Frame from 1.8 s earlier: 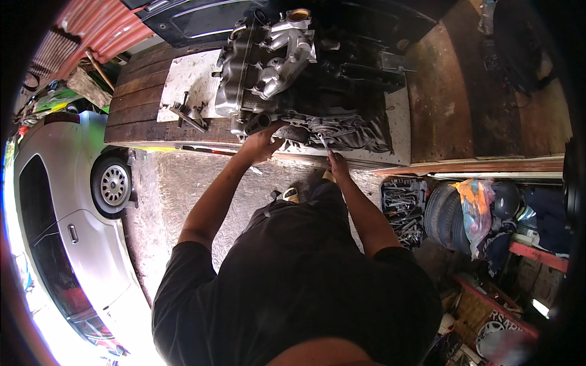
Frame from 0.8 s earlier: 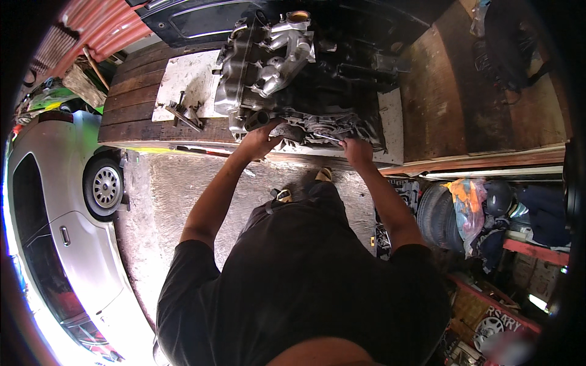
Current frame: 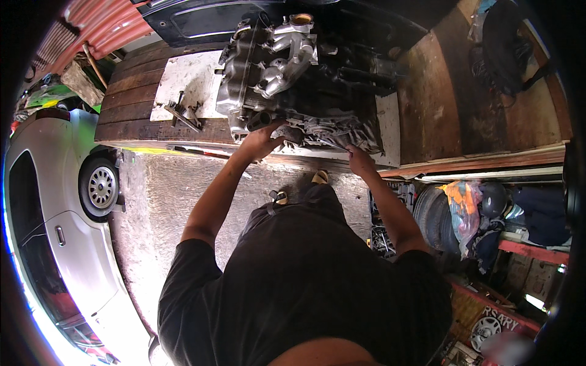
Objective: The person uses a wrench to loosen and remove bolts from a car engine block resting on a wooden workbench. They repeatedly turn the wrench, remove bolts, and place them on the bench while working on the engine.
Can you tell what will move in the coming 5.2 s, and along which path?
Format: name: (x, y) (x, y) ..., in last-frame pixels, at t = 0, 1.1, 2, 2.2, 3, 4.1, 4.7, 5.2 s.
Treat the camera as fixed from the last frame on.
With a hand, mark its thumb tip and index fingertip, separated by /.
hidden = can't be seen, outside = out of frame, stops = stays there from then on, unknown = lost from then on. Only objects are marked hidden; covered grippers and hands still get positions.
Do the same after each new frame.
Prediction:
silver wrench: (341, 145) (312, 148) (329, 138) (327, 137) (326, 149) (327, 142) (327, 137) (331, 147)
right hand: (349, 152)/(348, 148) (315, 153)/(311, 163) (339, 140)/(346, 142) (338, 142)/(343, 143) (328, 158)/(326, 160) (334, 146)/(342, 147) (341, 148)/(342, 149) (338, 159)/(336, 157)

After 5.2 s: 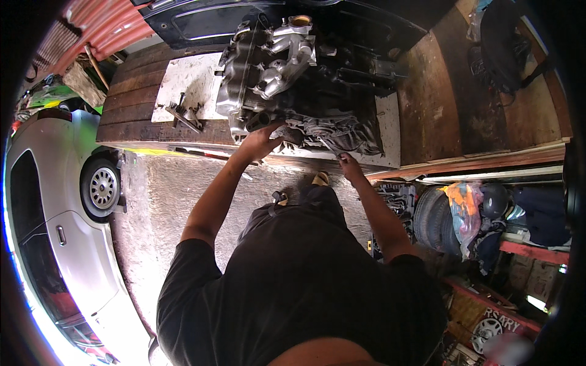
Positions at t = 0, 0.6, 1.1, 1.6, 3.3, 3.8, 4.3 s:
silver wrench: (331, 148) (314, 150) (320, 150) (323, 150) (323, 145) (324, 149) (315, 148)
right hand: (338, 161)/(337, 158) (317, 159)/(313, 165) (329, 153)/(327, 160) (329, 158)/(332, 158) (332, 148)/(332, 147) (328, 157)/(327, 167) (317, 154)/(316, 166)

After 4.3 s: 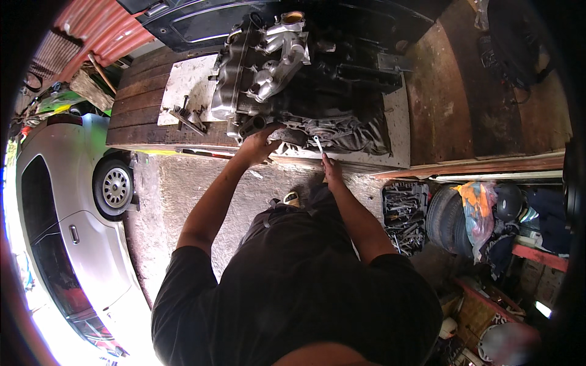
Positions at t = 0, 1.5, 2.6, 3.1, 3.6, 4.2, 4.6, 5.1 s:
silver wrench: (320, 147) (331, 140) (324, 148) (321, 149) (329, 149) (332, 139) (329, 139) (340, 149)
right hand: (323, 154)/(322, 165) (345, 147)/(347, 149) (328, 160)/(325, 162) (325, 158)/(323, 160) (334, 154)/(340, 157) (349, 145)/(352, 145) (341, 144)/(342, 143) (348, 161)/(348, 160)

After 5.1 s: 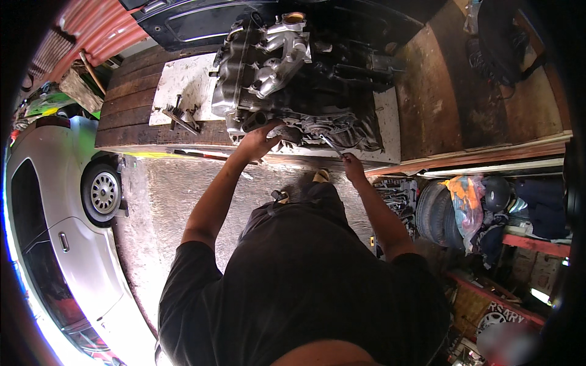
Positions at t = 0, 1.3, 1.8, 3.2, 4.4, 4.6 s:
silver wrench: (332, 146) (315, 147) (330, 147) (323, 147) stops
right hand: (341, 157)/(340, 157) (319, 152)/(322, 159) (336, 152)/(341, 153) (331, 154)/(332, 165) (326, 153)/(332, 158) (329, 150)/(334, 156)

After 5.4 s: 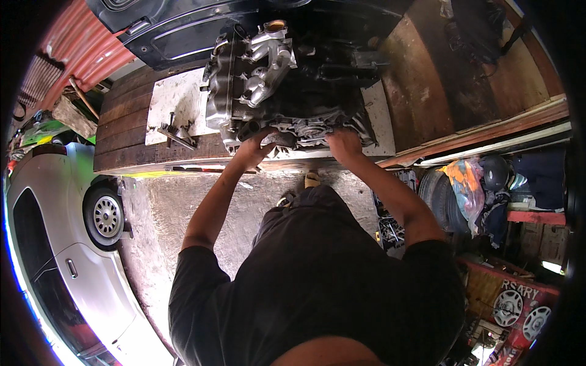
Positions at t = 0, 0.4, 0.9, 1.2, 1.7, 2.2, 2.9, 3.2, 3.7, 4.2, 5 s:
silver wrench: (320, 138) (325, 149) (315, 151) (310, 151) (314, 147) (323, 138) (309, 138) (311, 145) (322, 150) (310, 148) (313, 148)
left hand: (275, 145)/(276, 132) (275, 145)/(275, 131) (274, 142)/(272, 131) (261, 133)/(262, 133) (247, 131)/(258, 131) (252, 130)/(265, 130) (260, 133)/(272, 133) (262, 134)/(274, 133) (263, 132)/(274, 129) (254, 133)/(268, 133) (254, 131)/(269, 135)
right hand: (334, 142)/(334, 140) (340, 160)/(340, 158) (326, 160)/(325, 161) (320, 157)/(321, 159) (322, 151)/(327, 149) (337, 143)/(340, 142) (324, 145)/(325, 147) (328, 151)/(327, 150) (330, 156)/(332, 157) (319, 156)/(319, 159) (322, 154)/(325, 154)

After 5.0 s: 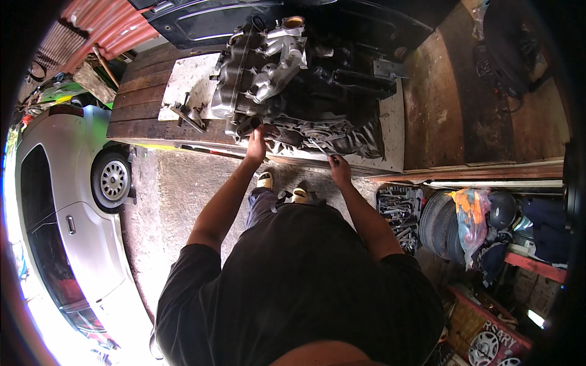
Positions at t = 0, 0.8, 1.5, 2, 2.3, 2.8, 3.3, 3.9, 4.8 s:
silver wrench: (320, 149) (329, 139) (326, 143) (324, 152) (320, 151) (317, 150) (325, 152) (327, 150) (307, 143)
right hand: (328, 157)/(332, 158) (346, 146)/(350, 148) (338, 152)/(340, 153) (332, 159)/(333, 169) (324, 158)/(326, 170) (322, 158)/(324, 167) (335, 161)/(340, 166) (335, 155)/(345, 156) (317, 145)/(319, 146)

